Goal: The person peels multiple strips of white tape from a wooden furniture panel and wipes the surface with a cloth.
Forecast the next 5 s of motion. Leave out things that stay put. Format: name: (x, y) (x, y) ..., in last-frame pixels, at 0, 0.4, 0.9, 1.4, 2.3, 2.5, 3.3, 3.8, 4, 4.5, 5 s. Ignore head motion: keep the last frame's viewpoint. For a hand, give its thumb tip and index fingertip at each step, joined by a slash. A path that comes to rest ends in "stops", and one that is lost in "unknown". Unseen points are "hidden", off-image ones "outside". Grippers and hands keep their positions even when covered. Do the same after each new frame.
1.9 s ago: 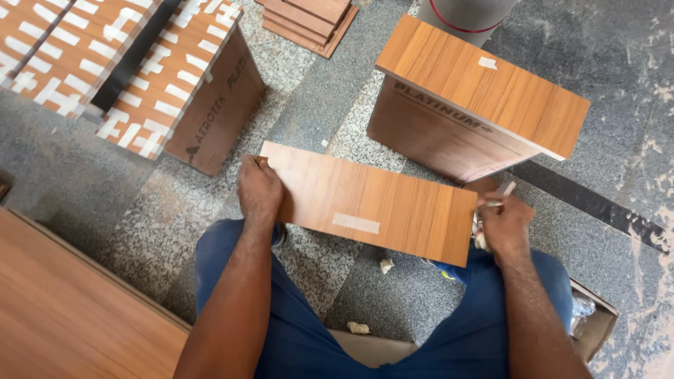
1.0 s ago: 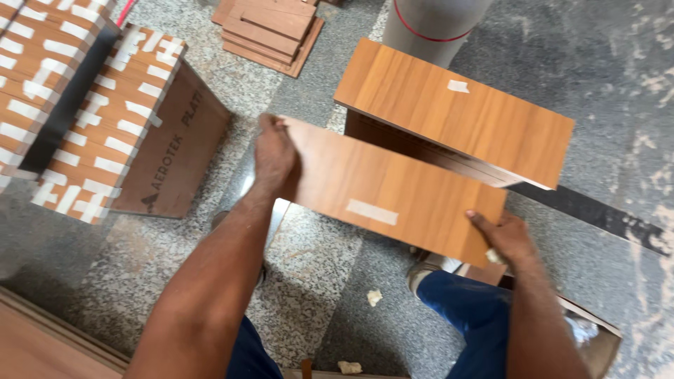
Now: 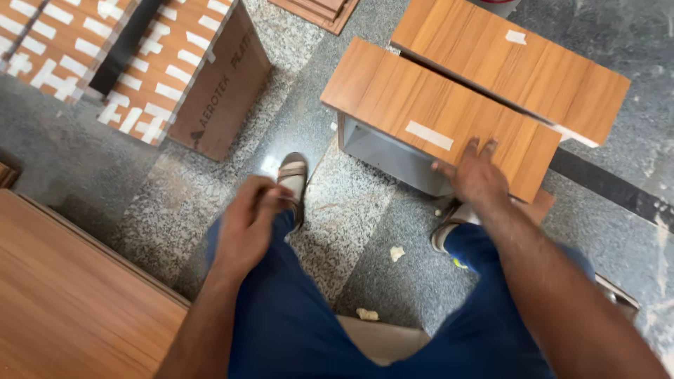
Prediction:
wooden drawer with long tape label: (437, 124) (416, 142) (423, 139) (450, 133) (502, 70) (502, 70) (502, 70) (502, 70) (502, 70) (483, 95) (497, 84)
wooden drawer with short tape label, marked PLATINUM+: (511, 68) (511, 68) (511, 68) (511, 68) (533, 41) (540, 41) (548, 27) (550, 5) outside outside outside
left hand: (273, 192)/(281, 192) (174, 235)/(180, 229) (181, 236)/(187, 232) (182, 239)/(188, 235) outside outside outside outside outside (391, 31)/(385, 36) outside
right hand: (433, 166)/(479, 137) (430, 175)/(462, 170) (433, 170)/(469, 168) (455, 162)/(491, 157) (642, 88)/(656, 131) (640, 76)/(633, 122) (646, 64)/(647, 93) (628, 47)/(650, 43) (618, 54)/(649, 47) (583, 140)/(582, 166) (608, 111)/(591, 155)

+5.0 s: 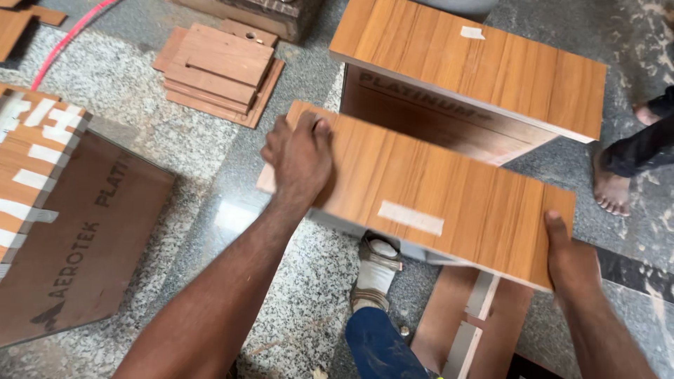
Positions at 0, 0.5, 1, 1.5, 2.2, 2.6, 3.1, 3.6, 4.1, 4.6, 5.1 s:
wooden drawer with long tape label: (421, 198) (445, 187) (405, 199) stops
wooden drawer panel covered in white tape strips: (53, 205) (53, 205) (53, 205) (53, 205) (93, 250) (161, 303) outside (172, 374) (182, 375) (185, 373) outside
crumpled wad of white tape: hidden hidden hidden outside (106, 360) outside hidden hidden hidden hidden hidden
left hand: (324, 125)/(316, 119) (335, 123)/(335, 117) outside outside outside outside outside outside outside outside outside
right hand: (554, 218)/(550, 261) (567, 212)/(575, 231) (328, 280)/(325, 270) (24, 334)/(59, 366) (70, 334)/(84, 341) (170, 369)/(190, 375) outside outside outside outside outside

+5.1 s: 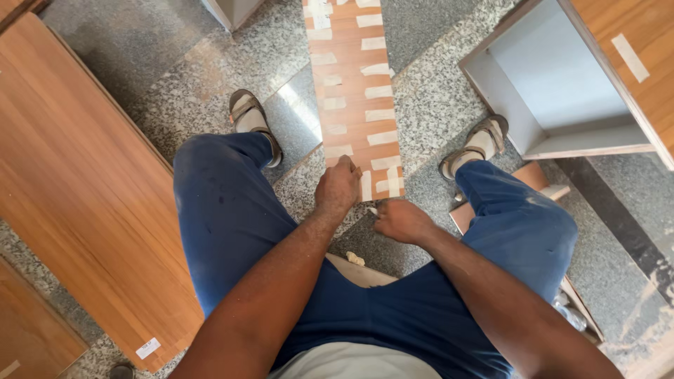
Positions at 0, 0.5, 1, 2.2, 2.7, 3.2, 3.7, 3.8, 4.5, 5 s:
left hand: (361, 170)/(352, 173) (370, 175)/(362, 179) (364, 169)/(359, 173) (352, 162)/(349, 167) (352, 159)/(349, 164) (362, 160)/(354, 163) (364, 166)/(361, 169) (377, 170)/(375, 173) (376, 173)/(366, 177) (377, 171)/(370, 176)
right hand: (378, 226)/(387, 227) (396, 193)/(403, 182) (391, 185)/(393, 189) (377, 183)/(374, 179) (378, 195)/(371, 180) (386, 221)/(380, 208) (378, 225)/(368, 204) (370, 234)/(373, 217) (398, 196)/(408, 197) (398, 172)/(401, 168)

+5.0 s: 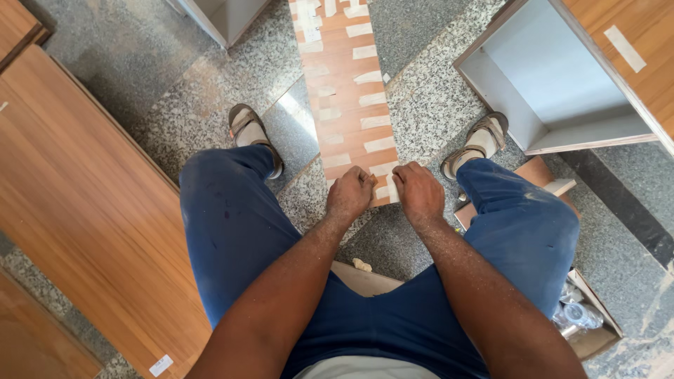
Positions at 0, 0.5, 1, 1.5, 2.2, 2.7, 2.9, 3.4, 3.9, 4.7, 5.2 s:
wooden drawer panel covered in white tape strips: (343, 97) (346, 104) (342, 98) (346, 102) (346, 104) (351, 109) (345, 103) (346, 100) (339, 102) (346, 102) (351, 97)
crumpled wad of white tape: hidden hidden hidden hidden (409, 196) (412, 203) (408, 201) (423, 193) hidden hidden hidden
left hand: (373, 179)/(366, 184) (368, 181)/(361, 189) (364, 183)/(364, 185) (355, 163)/(357, 168) (356, 164)/(356, 171) (374, 181)/(369, 188) (381, 183)/(371, 188) (380, 183)/(369, 188) (379, 179)/(380, 185) (370, 173)/(370, 179) (375, 187)/(365, 189)
right hand: (393, 178)/(396, 175) (398, 193)/(409, 173) (393, 191)/(400, 169) (381, 183)/(382, 178) (404, 171)/(405, 175) (401, 180)/(404, 184) (407, 186)/(415, 187) (430, 167)/(421, 172) (396, 192)/(403, 188) (402, 232)/(405, 229) (403, 238)/(407, 233)

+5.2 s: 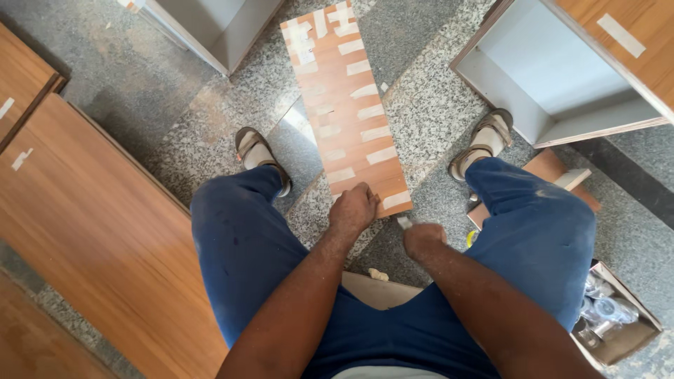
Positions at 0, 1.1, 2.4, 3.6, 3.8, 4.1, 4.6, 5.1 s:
wooden drawer panel covered in white tape strips: (345, 113) (342, 119) (344, 120) (357, 122) (349, 123) stops
crumpled wad of white tape: hidden hidden hidden (411, 250) (406, 258) (392, 262) (390, 249) (388, 240)
left hand: (377, 198)/(367, 200) (363, 185)/(361, 193) (366, 188)/(363, 195) (337, 197)/(336, 201) (339, 197)/(332, 199) (345, 187)/(340, 191) (352, 184)/(349, 185) (354, 199)/(352, 203)
right hand: (410, 245)/(413, 240) (392, 210)/(391, 206) (410, 202)/(414, 193) (406, 228)/(407, 230) (394, 240)/(390, 247) (369, 237)/(370, 245) (370, 226)/(376, 226) (375, 213)/(375, 208)

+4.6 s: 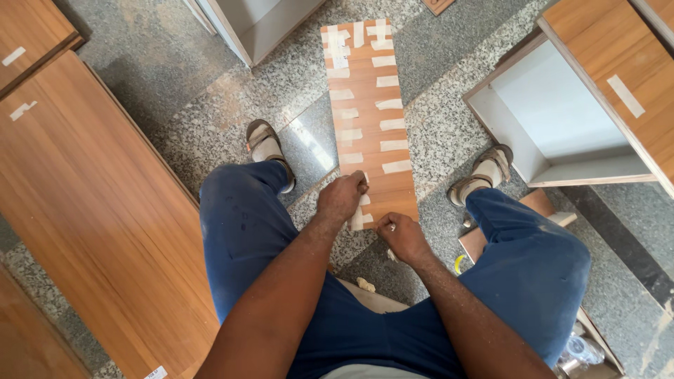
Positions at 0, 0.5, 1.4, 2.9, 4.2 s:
crumpled wad of white tape: (392, 254) (392, 244) (340, 256) (378, 281) hidden
left hand: (365, 185)/(362, 186) (365, 200)/(362, 203) (332, 200)/(326, 198) (343, 193)/(345, 178) (349, 176)/(351, 179)
right hand: (376, 228)/(382, 230) (384, 217)/(384, 212) (325, 227)/(333, 214) (355, 242)/(362, 263) (362, 213)/(364, 207)

